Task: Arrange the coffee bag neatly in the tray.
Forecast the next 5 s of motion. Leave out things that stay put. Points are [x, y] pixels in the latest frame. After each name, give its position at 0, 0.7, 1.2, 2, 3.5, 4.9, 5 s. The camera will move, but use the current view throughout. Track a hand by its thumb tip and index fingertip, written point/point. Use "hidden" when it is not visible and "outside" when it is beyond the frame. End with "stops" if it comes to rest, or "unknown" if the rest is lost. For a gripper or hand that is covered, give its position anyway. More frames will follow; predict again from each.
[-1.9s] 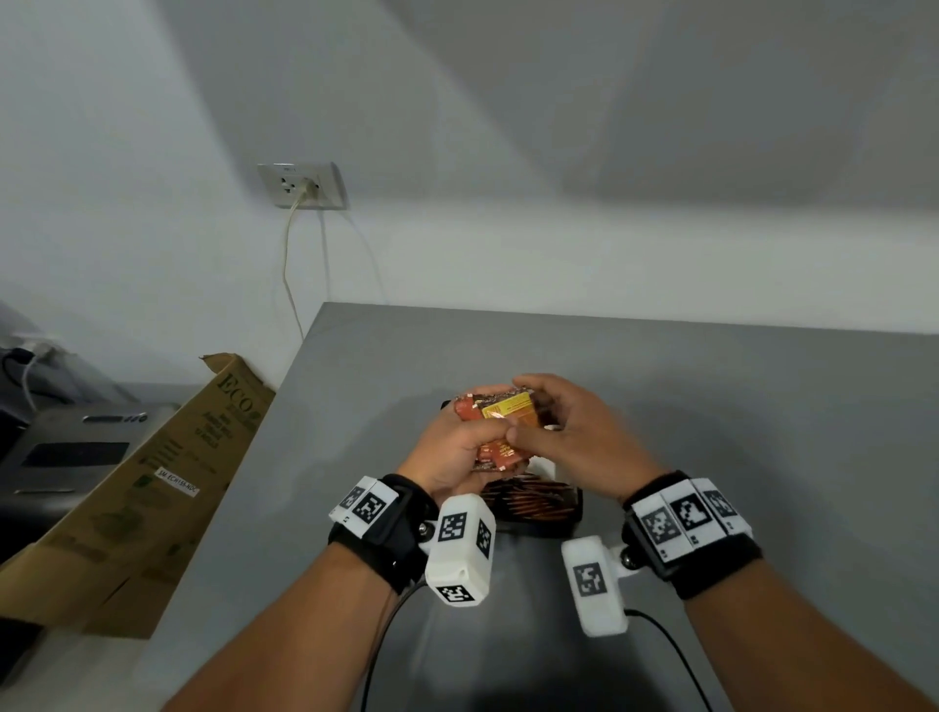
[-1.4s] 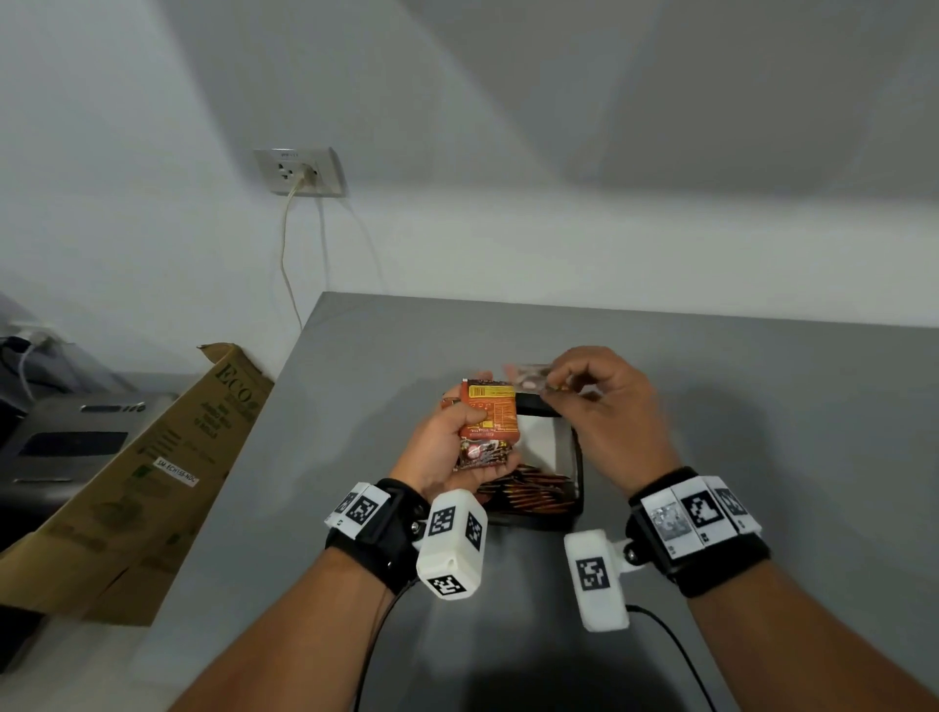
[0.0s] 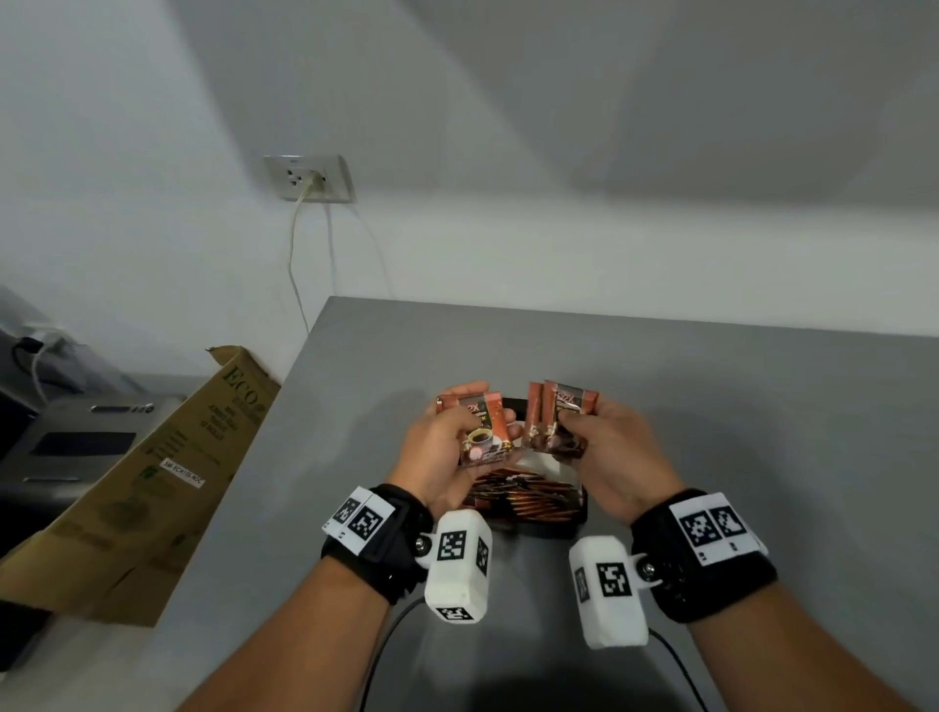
bunch of orange coffee sachets: [481, 427] [477, 428] [479, 431] [472, 415] [490, 428] [447, 415] [456, 413]
orange coffee sachet: hidden hidden hidden hidden hidden [550, 401] [519, 398]
left hand: [481, 423]/[492, 389] [500, 426]/[492, 402] [496, 424]/[493, 406] [474, 397]/[489, 391] [507, 433]/[504, 383] [461, 424]/[457, 391] [479, 428]/[463, 388]
right hand: [557, 417]/[539, 402] [538, 428]/[516, 414] [536, 430]/[516, 415] [545, 423]/[527, 412] [491, 418]/[496, 361] [570, 402]/[566, 396] [558, 387]/[556, 372]

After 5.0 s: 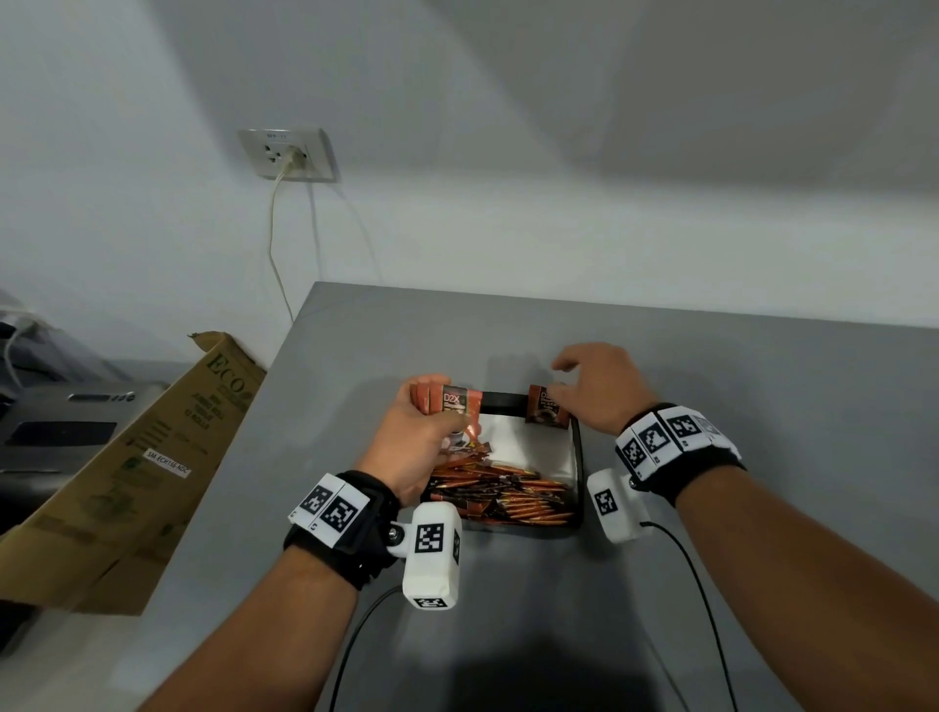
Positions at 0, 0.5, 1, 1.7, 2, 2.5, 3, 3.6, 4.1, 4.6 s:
bunch of orange coffee sachets: [448, 411] [421, 390] [409, 396] [391, 388] [373, 399] [372, 404] [415, 402] [375, 401] [378, 403] [403, 387]
orange coffee sachet: hidden [501, 393] [493, 398] [458, 397] stops
left hand: [471, 427]/[455, 385] [446, 393]/[430, 376] [433, 406]/[423, 385] [431, 388]/[409, 372] [399, 399]/[384, 383] [397, 408]/[385, 387] [434, 406]/[418, 380] [403, 402]/[390, 385] [400, 408]/[398, 389] [438, 389]/[426, 375]
right hand: [554, 383]/[553, 366] [527, 372]/[511, 379] [521, 389]/[505, 396] [483, 368]/[466, 375] [481, 379]/[461, 390] [480, 381]/[465, 391] [443, 370]/[435, 359] [485, 385]/[465, 395] [485, 382]/[467, 392] [500, 360]/[492, 357]

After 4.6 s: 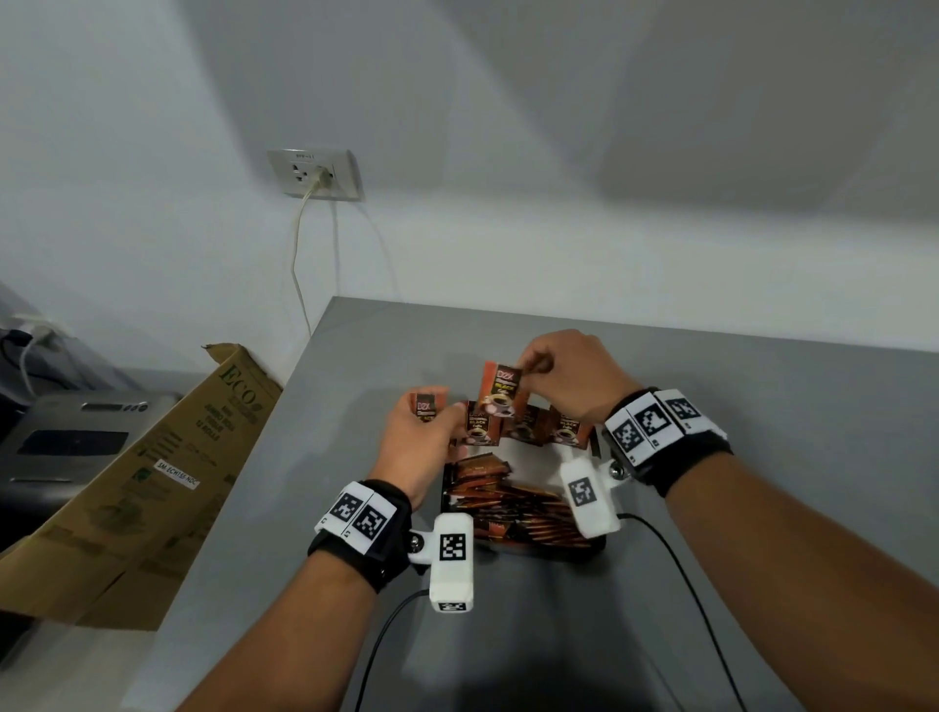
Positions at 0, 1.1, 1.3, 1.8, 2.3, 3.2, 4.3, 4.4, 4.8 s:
bunch of orange coffee sachets: [427, 405] [437, 421] [489, 426] hidden hidden hidden hidden hidden hidden
orange coffee sachet: [502, 391] [523, 425] [524, 424] [528, 422] [528, 422] [528, 422] hidden hidden hidden
bunch of orange coffee sachets: hidden hidden hidden hidden hidden [488, 467] [487, 414] [484, 408] [503, 407]
left hand: [462, 408]/[449, 393] [450, 442]/[462, 429] [508, 444]/[498, 419] [475, 433]/[474, 418] [471, 435]/[472, 424] [475, 481]/[489, 443] [500, 413]/[523, 402] [498, 409]/[524, 399] [509, 409]/[523, 393]
right hand: [524, 381]/[516, 377] [546, 410]/[543, 399] [505, 418]/[500, 400] [590, 426]/[580, 423] [583, 422]/[570, 420] [511, 466]/[503, 447] [500, 424]/[501, 407] [496, 428]/[505, 371] [499, 427]/[506, 380]

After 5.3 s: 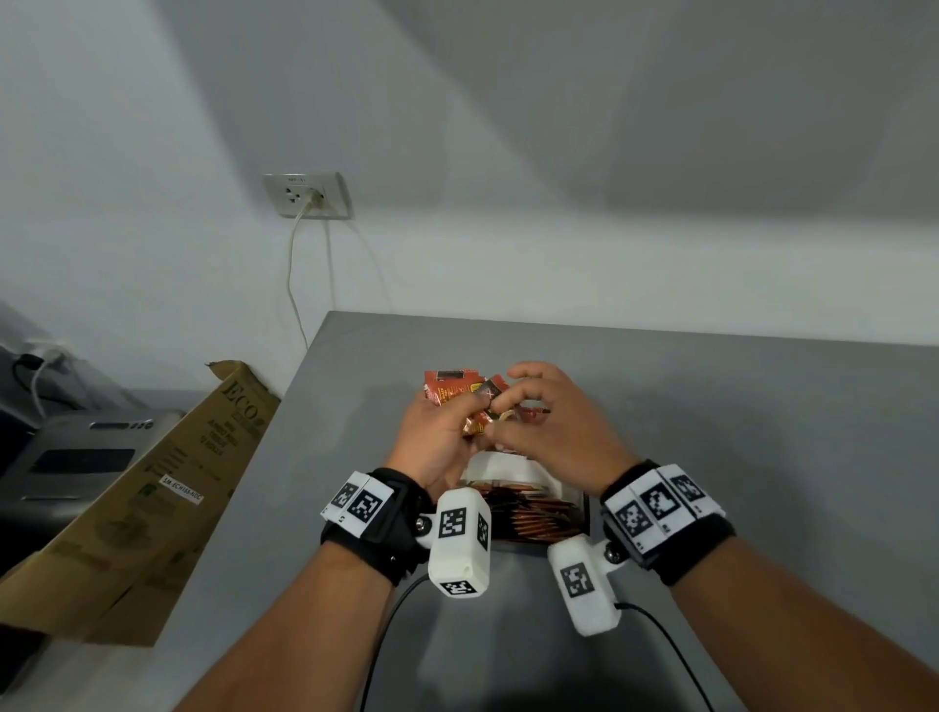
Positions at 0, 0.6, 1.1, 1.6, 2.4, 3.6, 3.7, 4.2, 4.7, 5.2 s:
bunch of orange coffee sachets: [464, 399] [483, 406] [469, 398] [489, 404] [488, 401] [490, 436] [491, 433] [488, 424] [449, 425] [447, 433]
left hand: [494, 399]/[492, 387] [494, 402]/[495, 392] [494, 398]/[481, 388] [491, 405]/[490, 392] [463, 365]/[472, 359] [499, 429]/[505, 374] [501, 426]/[507, 386] [513, 434]/[496, 373] [477, 411]/[458, 389] [473, 427]/[460, 404]
right hand: [486, 430]/[492, 414] [517, 407]/[529, 390] [516, 407]/[515, 398] [517, 393]/[499, 384] [528, 390]/[519, 376] [475, 482]/[462, 412] [476, 474]/[458, 403] [505, 401]/[496, 368] [569, 410]/[564, 413] [572, 428]/[561, 429]

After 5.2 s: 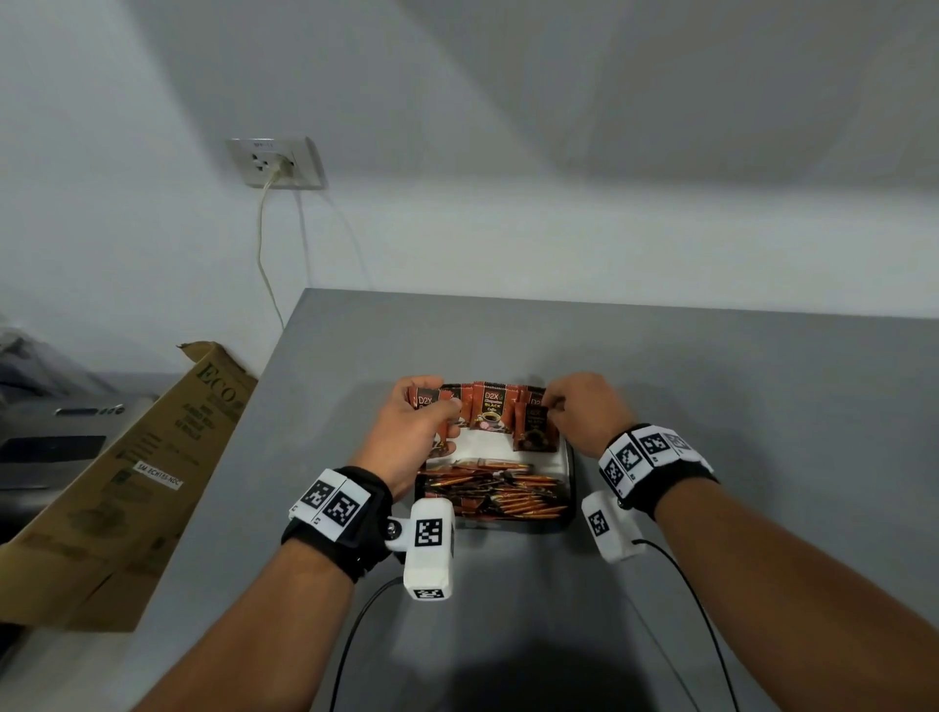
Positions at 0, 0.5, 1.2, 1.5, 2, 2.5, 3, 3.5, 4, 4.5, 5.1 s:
bunch of orange coffee sachets: [430, 411] [444, 413] [404, 396] [403, 406] [442, 409] [370, 409] [388, 419] hidden hidden hidden hidden
orange coffee sachet: [536, 418] [535, 414] [514, 401] stops
orange coffee sachet: hidden hidden hidden hidden [489, 383] [444, 408] [444, 407] hidden hidden hidden hidden
left hand: [456, 404]/[442, 382] [460, 427]/[454, 389] [429, 405]/[422, 383] [425, 418]/[424, 399] [459, 425]/[442, 393] [387, 420]/[387, 404] [406, 427]/[394, 407] [411, 415]/[401, 394] [393, 428]/[393, 412] [450, 473]/[455, 451] [451, 461]/[466, 446]
right hand: [556, 404]/[545, 405] [553, 403]/[550, 400] [512, 397]/[499, 395] [512, 401]/[500, 401] [492, 388]/[486, 383] [477, 392]/[451, 404] [477, 389]/[456, 395] [461, 385]/[445, 388] [467, 398]/[449, 400] [496, 444]/[493, 436] [497, 459]/[494, 443]

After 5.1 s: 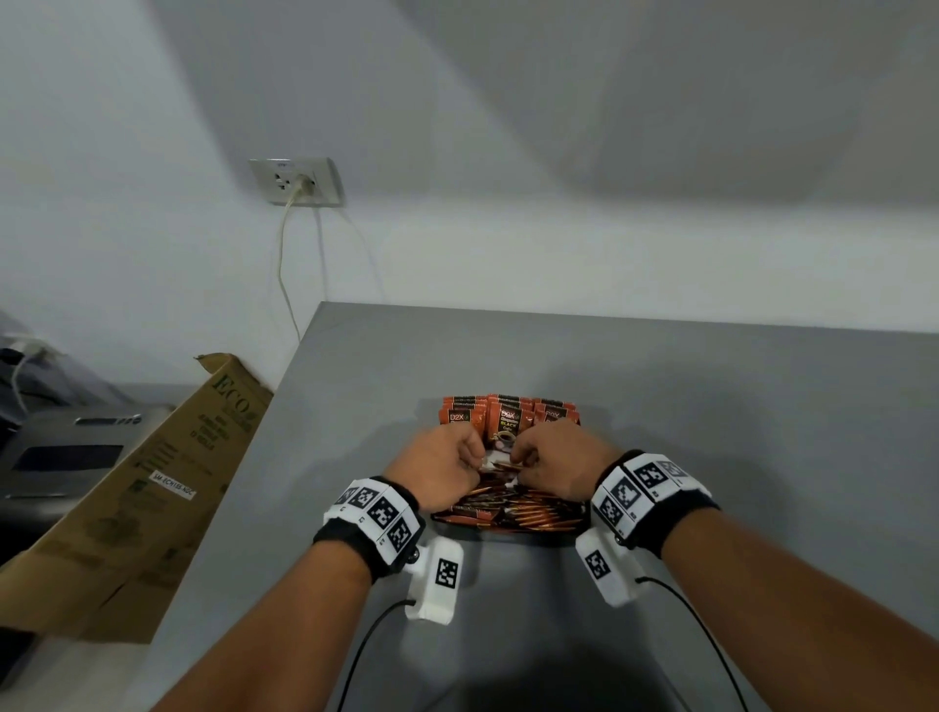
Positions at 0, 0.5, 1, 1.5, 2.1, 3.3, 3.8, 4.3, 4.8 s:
bunch of orange coffee sachets: hidden hidden hidden hidden [481, 419] [490, 412] [488, 406] [493, 409] [508, 399]
left hand: [469, 475]/[484, 460] [464, 488]/[476, 462] [473, 484]/[469, 455] [452, 465]/[469, 450] [485, 404]/[492, 406] [521, 418]/[504, 387] [502, 413]/[494, 380] [490, 403]/[481, 374] [495, 419]/[480, 384]
right hand: [515, 473]/[511, 457] [494, 486]/[488, 465] [476, 481]/[484, 470] [476, 462]/[487, 468] [483, 418]/[480, 419] [512, 431]/[519, 415] [518, 390]/[526, 364] [510, 420]/[516, 415] [547, 390]/[535, 373]

